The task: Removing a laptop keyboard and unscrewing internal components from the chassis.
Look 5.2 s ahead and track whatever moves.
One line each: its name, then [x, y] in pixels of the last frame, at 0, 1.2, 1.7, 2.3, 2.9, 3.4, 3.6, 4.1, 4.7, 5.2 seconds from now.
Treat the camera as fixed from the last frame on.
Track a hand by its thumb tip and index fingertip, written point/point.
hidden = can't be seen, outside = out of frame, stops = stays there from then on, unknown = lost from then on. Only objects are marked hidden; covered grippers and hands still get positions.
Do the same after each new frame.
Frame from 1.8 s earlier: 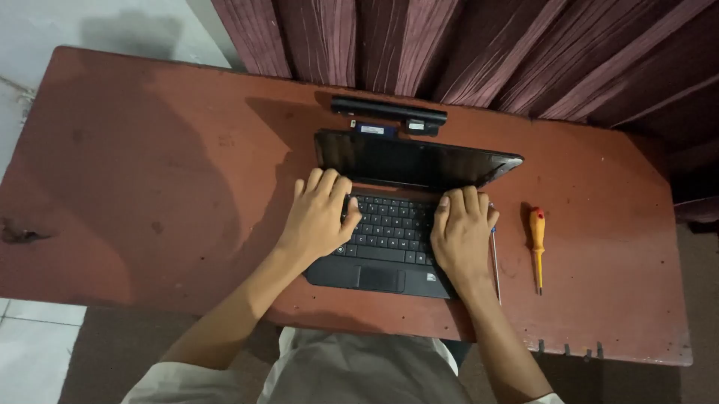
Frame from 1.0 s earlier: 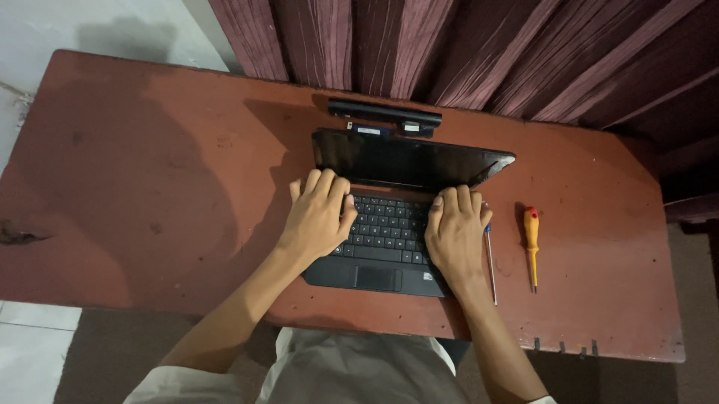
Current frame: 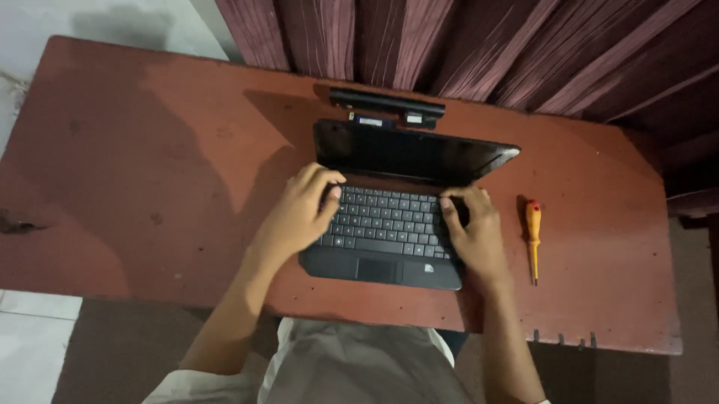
black laptop keyboard: [384, 222] [396, 213] [403, 211] [415, 204] [416, 210] [409, 212] [408, 217] [393, 246] [264, 224] [212, 113]
left hand: [337, 194]/[342, 184] [347, 226]/[364, 205] [348, 233]/[346, 204] [373, 215]/[352, 186] [371, 213]/[353, 197] [367, 219]/[344, 210] [355, 229]/[338, 211] [343, 294]/[314, 223] [234, 272]/[200, 207] [241, 158]/[177, 162]
right hand: [444, 200]/[443, 197] [467, 240]/[485, 206] [451, 272]/[453, 259] [448, 267]/[449, 249] [449, 262]/[450, 256] [456, 246]/[459, 253] [479, 260]/[475, 233] [468, 270]/[476, 231] [360, 254]/[356, 209] [389, 273]/[376, 253]

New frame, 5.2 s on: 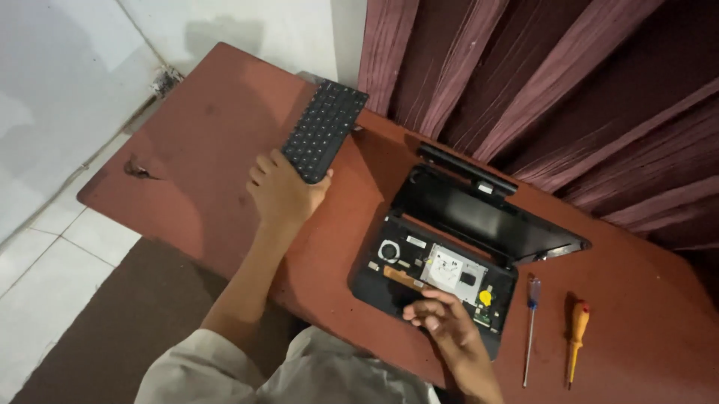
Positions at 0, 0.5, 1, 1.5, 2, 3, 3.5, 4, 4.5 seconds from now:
black laptop keyboard: [322, 131] [325, 141] [328, 143] [332, 148] stops
yellow screwdriver with red cap: [576, 338] [576, 338] [576, 338] [576, 338] [576, 338] [557, 306] [585, 331] [528, 305] [583, 317]
left hand: [328, 174]/[279, 160] [340, 178]/[283, 169] [340, 180]/[283, 159] [358, 186]/[334, 162] [431, 316]/[436, 291] [428, 330]/[429, 288] [389, 241]/[387, 239] stops
right hand: [432, 314]/[422, 293] [431, 325]/[421, 303] [438, 325]/[429, 306] [487, 322]/[490, 307] [519, 302]/[536, 304] [557, 304]/[567, 298] [583, 319]/[591, 320] [521, 301]/[531, 290] [588, 314]/[603, 314]

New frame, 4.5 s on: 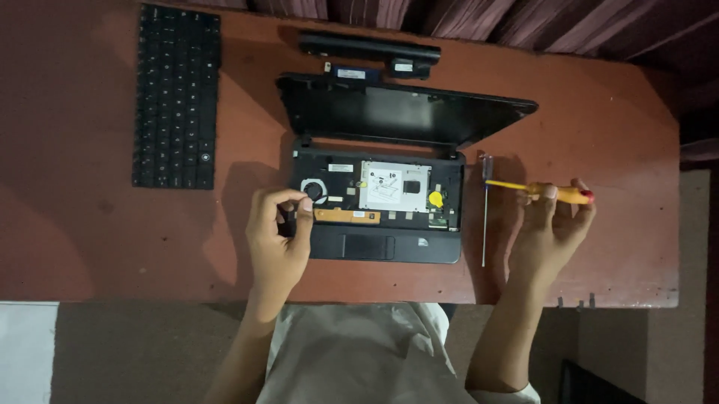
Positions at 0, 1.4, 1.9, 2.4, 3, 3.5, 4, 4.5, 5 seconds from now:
small black laptop: [380, 167] [380, 167] [380, 167] [380, 167] [380, 167] [379, 175] [378, 194] stops
yellow screwdriver with red cap: [548, 192] [478, 176] [476, 173] [480, 175] [476, 177] [480, 188] [479, 187] [478, 187] [478, 179]
left hand: [305, 202]/[303, 199] [310, 197]/[308, 197] [310, 201]/[310, 197] [311, 198]/[309, 197] [389, 179]/[395, 176] [361, 109]/[387, 82] [345, 145]/[386, 136] [374, 194]/[395, 203] [410, 190]/[433, 175]
right hand: [552, 191]/[568, 183] [470, 181]/[513, 150] [483, 167]/[486, 155] [474, 157]/[511, 170] [489, 176]/[502, 163] [480, 181]/[513, 186] [482, 189]/[512, 173] [494, 194]/[510, 176] [468, 184]/[508, 167]

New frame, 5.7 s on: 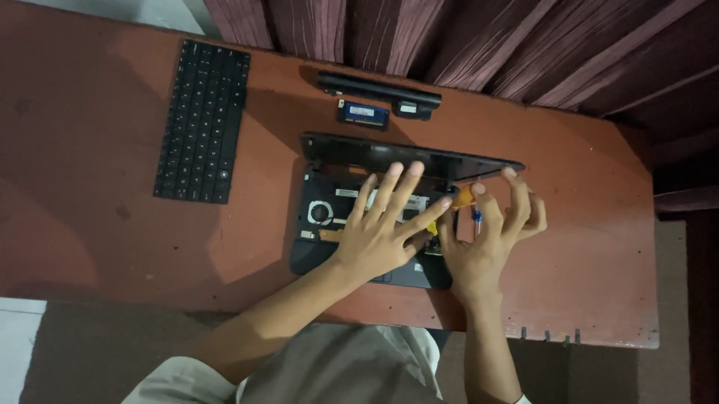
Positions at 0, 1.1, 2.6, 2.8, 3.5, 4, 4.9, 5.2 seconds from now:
yellow screwdriver with red cap: [462, 199] [468, 199] [508, 205] [506, 205] [490, 215] [489, 214] [444, 280] [491, 274]
left hand: [430, 227]/[452, 201] [421, 227]/[432, 192] [428, 220]/[431, 211] [427, 213]/[431, 208] [267, 138]/[269, 136] [269, 120]/[273, 113] [403, 283]/[416, 272] [440, 293]/[450, 256]
right hand: [451, 196]/[476, 186] [465, 201]/[488, 185] [513, 206]/[524, 186] [511, 206]/[523, 186] [494, 216]/[509, 195] [491, 213]/[502, 196] [420, 279]/[418, 274] [468, 267]/[458, 264]

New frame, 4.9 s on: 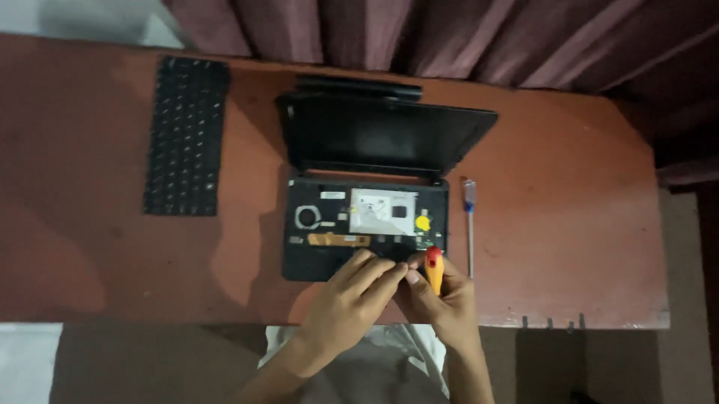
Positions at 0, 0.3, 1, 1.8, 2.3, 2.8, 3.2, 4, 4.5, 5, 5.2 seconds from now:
black laptop keyboard: [187, 136] [187, 136] [187, 136] [187, 136] [187, 136] [219, 100] [210, 100] [180, 114] stops
small black laptop: [368, 190] [368, 190] [369, 207] [384, 220] [381, 230] [381, 230] [384, 227] [369, 181] [370, 171] stops
yellow screwdriver with red cap: [434, 273] [481, 263] [480, 235] [266, 89] [270, 68] [474, 242] [435, 292] [540, 244] [504, 228] [489, 224] [471, 202]
left hand: [391, 279]/[402, 267] [431, 285]/[438, 248] [404, 303]/[398, 233] [384, 271]/[392, 252] [314, 245]/[310, 255] [234, 150]/[185, 113] [219, 151]/[174, 111] [334, 209]/[308, 170] [321, 198]/[301, 169] stops
right hand: [410, 273]/[408, 268] [458, 257]/[448, 255] [437, 238]/[439, 230] [280, 101]/[278, 97] [281, 87]/[273, 80] [428, 212]/[457, 205] [399, 315]/[420, 266] [575, 232]/[527, 222] [504, 220]/[494, 220] [468, 217]/[477, 218] [452, 209]/[488, 191]

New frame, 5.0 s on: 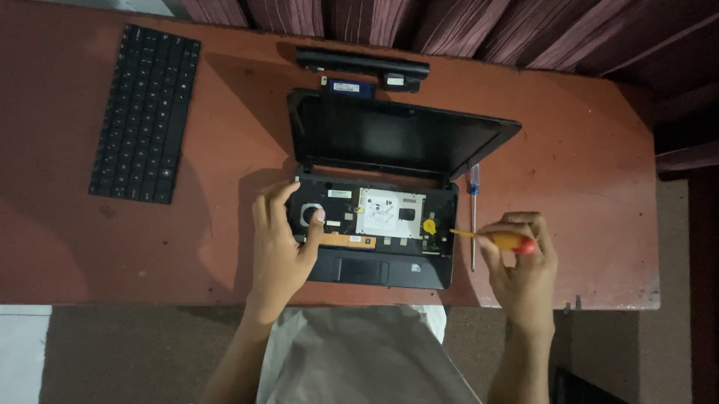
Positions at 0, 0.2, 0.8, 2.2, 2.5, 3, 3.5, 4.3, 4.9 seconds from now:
yellow screwdriver with red cap: [500, 240] [484, 221] [488, 227] [498, 237] [492, 233] [499, 238] [500, 229] [496, 232] [527, 226]
left hand: [320, 213]/[297, 181] [318, 213]/[296, 181] [320, 218]/[301, 185] [319, 219]/[300, 186] [318, 218]/[300, 190] [321, 219]/[303, 187] [322, 219]/[303, 187] [322, 219]/[302, 188] [394, 247]/[399, 226]
right hand: [478, 231]/[487, 232] [464, 226]/[505, 211] [496, 222]/[506, 219] [510, 234]/[539, 238] [499, 224]/[530, 231] [504, 238]/[540, 237] [518, 239]/[528, 225] [473, 235]/[518, 210] [525, 229]/[535, 211]

